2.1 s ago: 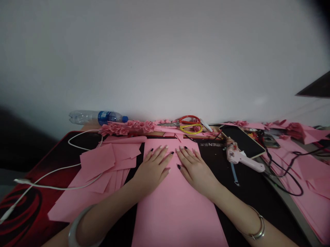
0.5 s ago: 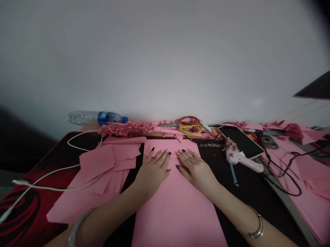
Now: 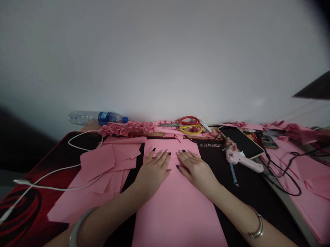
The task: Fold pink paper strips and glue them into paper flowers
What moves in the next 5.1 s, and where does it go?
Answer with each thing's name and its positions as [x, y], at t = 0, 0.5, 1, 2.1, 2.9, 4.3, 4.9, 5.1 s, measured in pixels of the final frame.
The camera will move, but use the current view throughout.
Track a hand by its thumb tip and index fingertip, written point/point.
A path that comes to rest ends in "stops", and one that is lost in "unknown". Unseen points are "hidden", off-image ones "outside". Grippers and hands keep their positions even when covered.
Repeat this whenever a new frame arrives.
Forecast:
left hand: [169, 166]/[171, 156] [169, 166]/[171, 156] [170, 166]/[172, 156] [154, 167]/[153, 154] [153, 154]/[155, 153] [152, 152]/[157, 153] [150, 154]/[155, 157] [151, 156]/[155, 158]
right hand: [180, 165]/[176, 154] [180, 164]/[176, 155] [180, 165]/[174, 155] [195, 165]/[192, 154] [188, 156]/[189, 156] [188, 155]/[186, 157] [190, 161]/[181, 156] [192, 164]/[179, 156]

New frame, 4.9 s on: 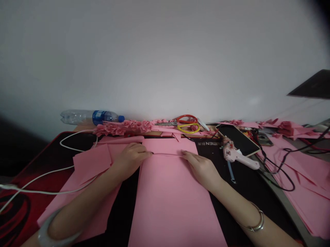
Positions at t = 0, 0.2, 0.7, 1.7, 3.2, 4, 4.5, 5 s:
left hand: [148, 154]/[152, 156] [149, 156]/[153, 157] [147, 163]/[154, 160] [167, 177]/[169, 158] [151, 167]/[156, 158] [150, 156]/[150, 156] unknown
right hand: [188, 160]/[179, 155] [191, 163]/[177, 155] [189, 168]/[178, 157] [174, 176]/[169, 157] [194, 164]/[189, 161] [190, 162]/[193, 159] [192, 152]/[187, 154] [200, 160]/[187, 155]

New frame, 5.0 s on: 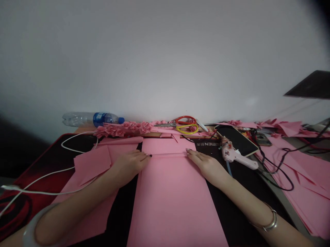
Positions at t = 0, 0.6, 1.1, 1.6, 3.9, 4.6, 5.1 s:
left hand: [144, 160]/[151, 162] [161, 170]/[158, 157] [162, 170]/[160, 157] [161, 169]/[165, 157] [143, 156]/[150, 158] [164, 167]/[169, 155] [145, 161]/[149, 160]
right hand: [199, 160]/[186, 155] [177, 172]/[176, 155] [176, 173]/[175, 155] [174, 171]/[174, 154] [198, 162]/[188, 156] [172, 171]/[171, 154] [195, 162]/[189, 158]

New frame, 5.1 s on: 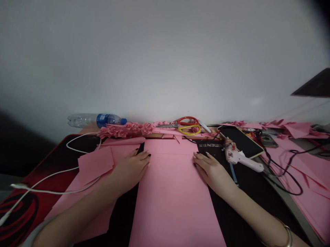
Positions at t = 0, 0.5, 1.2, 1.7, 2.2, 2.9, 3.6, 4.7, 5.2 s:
left hand: [147, 162]/[151, 161] [148, 152]/[150, 156] [147, 152]/[149, 158] unknown
right hand: [198, 164]/[191, 159] [197, 156]/[193, 155] [198, 155]/[197, 161] [198, 159]/[195, 164] [200, 168]/[191, 163] [167, 180]/[167, 161] [197, 173]/[191, 161] [199, 164]/[191, 161] [178, 172]/[172, 159]

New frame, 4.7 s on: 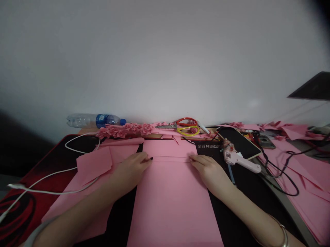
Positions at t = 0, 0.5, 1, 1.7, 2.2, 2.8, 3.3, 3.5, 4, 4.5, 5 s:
right hand: [197, 164]/[189, 162] [177, 173]/[171, 160] [196, 163]/[192, 164] [196, 154]/[195, 159] [178, 172]/[176, 158] [195, 170]/[191, 158] [195, 158]/[193, 158] [196, 159]/[194, 163] [181, 178]/[179, 162] [189, 176]/[182, 162] [195, 164]/[194, 165]

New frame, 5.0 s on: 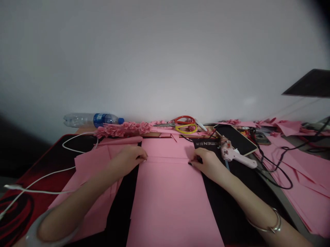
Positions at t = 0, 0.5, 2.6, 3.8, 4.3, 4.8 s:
folded pink paper strip: [168, 160] [168, 160] [169, 162] [169, 170] [169, 175] [170, 153]
left hand: [144, 157]/[147, 161] [143, 158]/[149, 161] [145, 164]/[149, 168] [147, 167]/[146, 174] [145, 172]/[150, 174] [150, 154]/[155, 159]
right hand: [193, 161]/[192, 162] [195, 161]/[194, 165] [194, 165]/[190, 168] [193, 170]/[193, 177] [194, 176]/[188, 174] [189, 153]/[184, 154]

